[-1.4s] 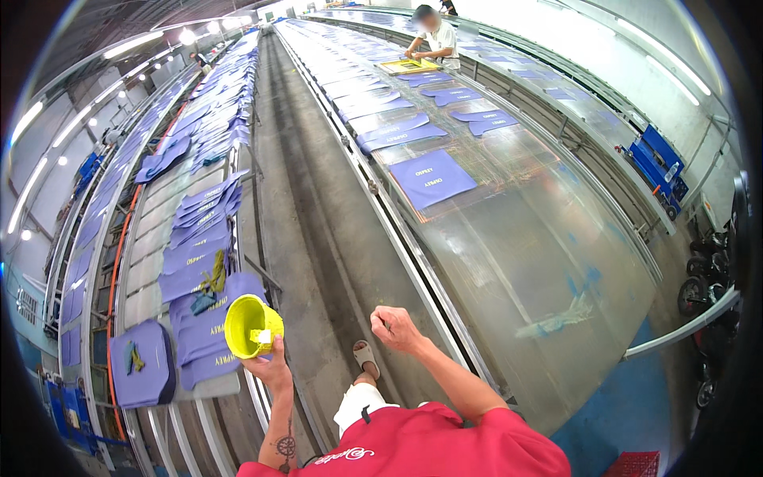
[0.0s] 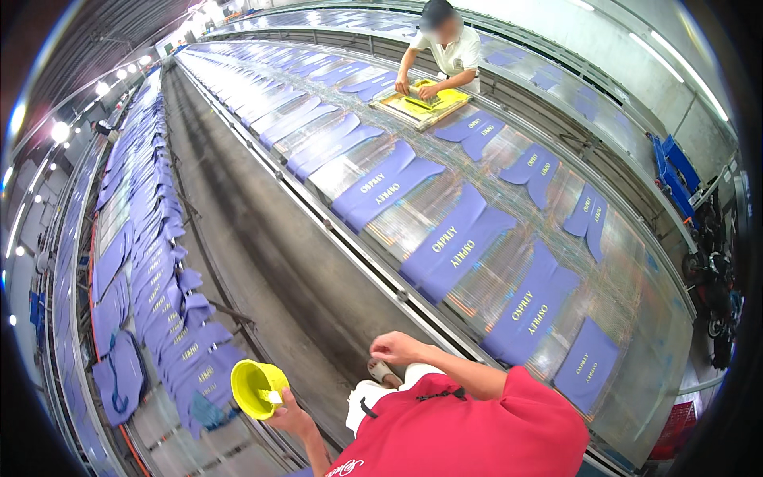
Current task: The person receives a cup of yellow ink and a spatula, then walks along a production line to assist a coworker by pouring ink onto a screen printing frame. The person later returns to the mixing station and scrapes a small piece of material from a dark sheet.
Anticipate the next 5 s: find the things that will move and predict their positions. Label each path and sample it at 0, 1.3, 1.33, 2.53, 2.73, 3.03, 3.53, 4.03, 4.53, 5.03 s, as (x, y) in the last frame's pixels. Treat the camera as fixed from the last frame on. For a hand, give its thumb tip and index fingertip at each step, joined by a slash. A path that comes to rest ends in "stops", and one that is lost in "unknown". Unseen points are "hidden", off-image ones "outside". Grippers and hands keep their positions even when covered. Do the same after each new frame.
yellow ink cup: (259, 389) (158, 154) (159, 151) (164, 97) (163, 100) (160, 102) (156, 98) (157, 93) (158, 87) (158, 84)
white spatula: (272, 397) hidden hidden hidden (163, 101) (162, 102) (157, 99) (158, 93) (160, 87) (159, 84)
left hand: (282, 391)/(251, 395) (165, 154)/(159, 155) (166, 151)/(159, 152) (170, 97)/(167, 96) (166, 100)/(162, 101) (164, 101)/(158, 104) (160, 98)/(154, 100) (160, 92)/(155, 94) (161, 86)/(157, 88) (161, 84)/(157, 85)
right hand: (373, 354)/(373, 351) (220, 144)/(222, 148) (221, 142)/(223, 146) (196, 98)/(198, 99) (200, 83)/(201, 88) (181, 82)/(183, 87) (187, 79)/(188, 83) (183, 78)/(183, 77) (173, 70)/(173, 70) (171, 70)/(172, 70)

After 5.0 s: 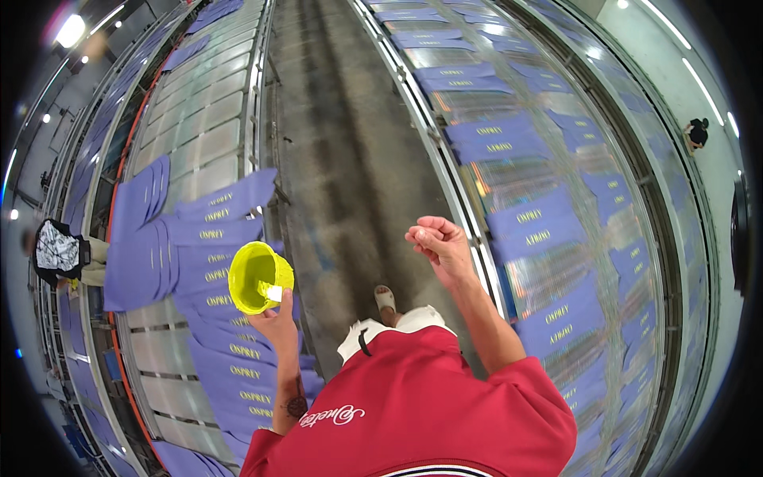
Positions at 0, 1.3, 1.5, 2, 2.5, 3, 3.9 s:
yellow ink cup: (260, 278) (266, 12) (267, 6) outside outside outside outside
white spatula: (271, 291) (270, 13) (271, 7) outside outside outside outside
left hand: (284, 290)/(245, 282) (275, 13)/(261, 13) (275, 7)/(262, 7) outside outside outside outside
right hand: (419, 230)/(417, 218) outside outside outside outside outside outside

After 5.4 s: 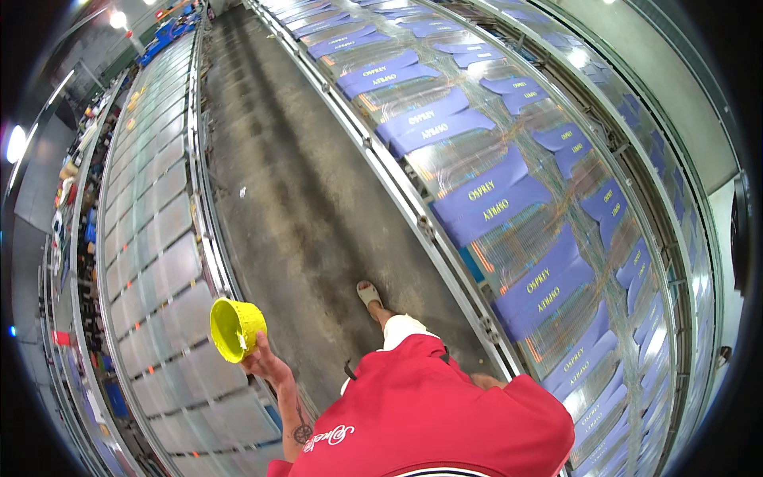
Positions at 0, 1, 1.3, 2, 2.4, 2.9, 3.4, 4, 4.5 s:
yellow ink cup: (237, 329) (180, 96) (188, 61) (193, 31) (197, 23) (194, 17) (202, 6) stops
white spatula: (242, 341) (182, 100) (191, 63) (199, 30) (200, 23) (196, 17) (204, 6) stops
left hand: (257, 335)/(239, 332) (190, 94)/(180, 97) (194, 62)/(185, 63) (199, 32)/(186, 33) (202, 21)/(193, 24) (199, 16)/(191, 18) (206, 5)/(199, 7) stops
right hand: (464, 367)/(462, 379) (352, 188)/(359, 195) (310, 107)/(317, 113) (285, 68)/(286, 70) (278, 56)/(279, 57) (248, 21)/(248, 23) (261, 30)/(258, 30) (237, 8)/(238, 10) outside

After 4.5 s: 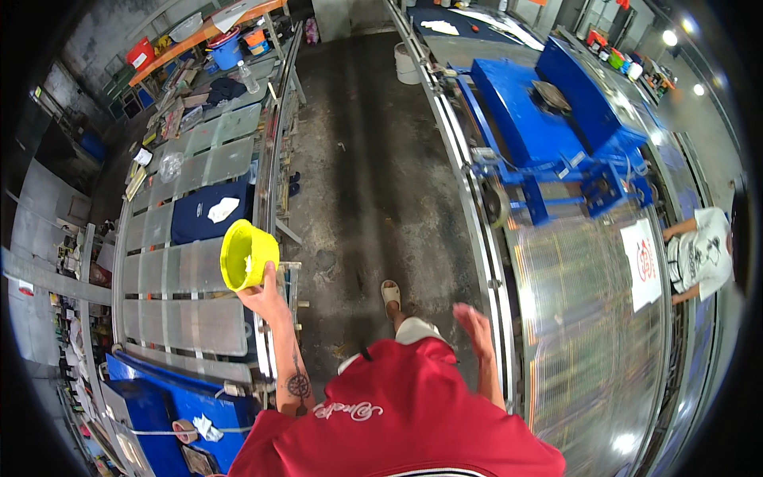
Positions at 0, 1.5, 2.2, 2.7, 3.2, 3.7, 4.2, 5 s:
yellow ink cup: (249, 255) outside (265, 4) (240, 18) (205, 34) (164, 54) (133, 89) (92, 143)
white spatula: (249, 265) (332, 2) (264, 17) (237, 39) (210, 52) (170, 70) (138, 94) (96, 152)
left hand: (268, 265)/(241, 260) (330, 1)/(315, 0) (270, 6)/(262, 10) (243, 20)/(239, 24) (210, 35)/(206, 41) (169, 55)/(164, 59) (138, 91)/(132, 94) (98, 145)/(91, 148)
right hand: (471, 310)/(458, 307) outside outside/(356, 0) (269, 4)/(267, 6) (249, 27)/(250, 28) (176, 49)/(174, 50) (138, 81)/(136, 82) (91, 140)/(92, 141)

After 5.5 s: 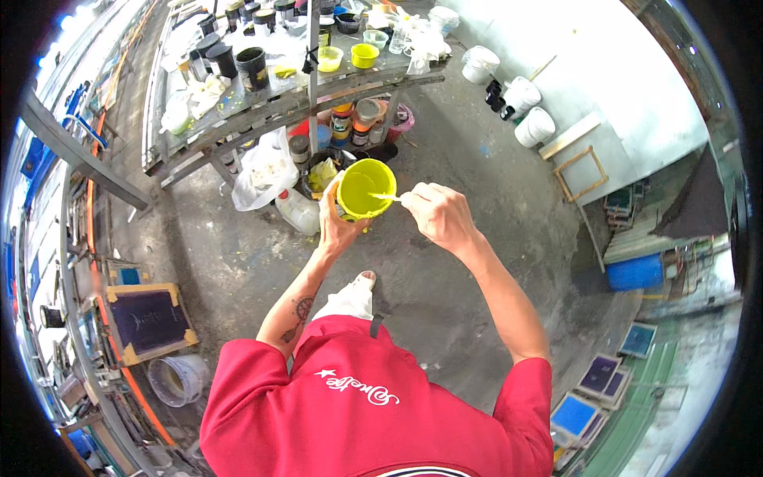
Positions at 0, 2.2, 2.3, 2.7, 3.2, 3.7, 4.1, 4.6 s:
yellow ink cup: (366, 190) (225, 92) stops
white spatula: (387, 198) (233, 78) stops
left hand: (371, 209)/(341, 171) (217, 127)/(236, 105) (216, 125)/(236, 102) (254, 118)/(262, 107) (281, 157)/(300, 156) (219, 245)/(206, 234) (151, 343)/(141, 334) (111, 269)/(112, 263)
right hand: (410, 205)/(407, 200) (410, 179)/(411, 179) (407, 175)/(408, 175) (375, 154)/(372, 156) (336, 155)/(343, 174) (247, 248)/(252, 259) (239, 257)/(244, 267) (197, 227)/(205, 239)

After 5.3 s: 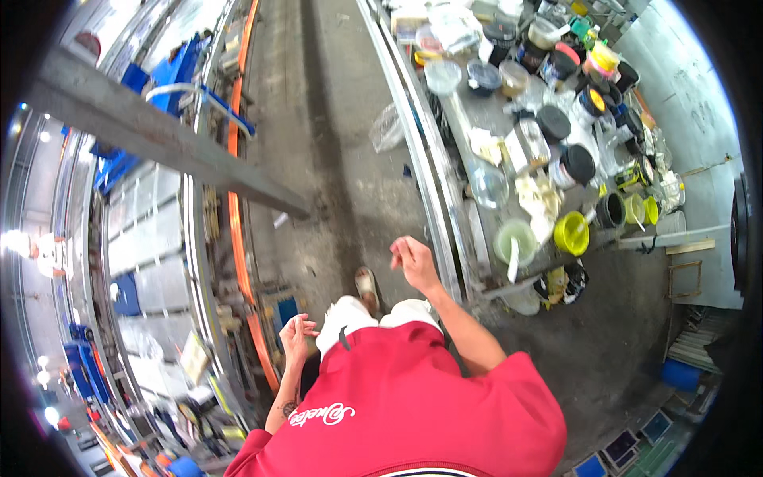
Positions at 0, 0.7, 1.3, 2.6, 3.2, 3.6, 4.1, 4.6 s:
left hand: (298, 317)/(307, 317) (271, 114)/(269, 130) (265, 62)/(260, 71) outside outside outside outside outside
right hand: (399, 242)/(394, 251) (352, 57)/(354, 79) outside (403, 4)/(403, 7) outside outside outside outside

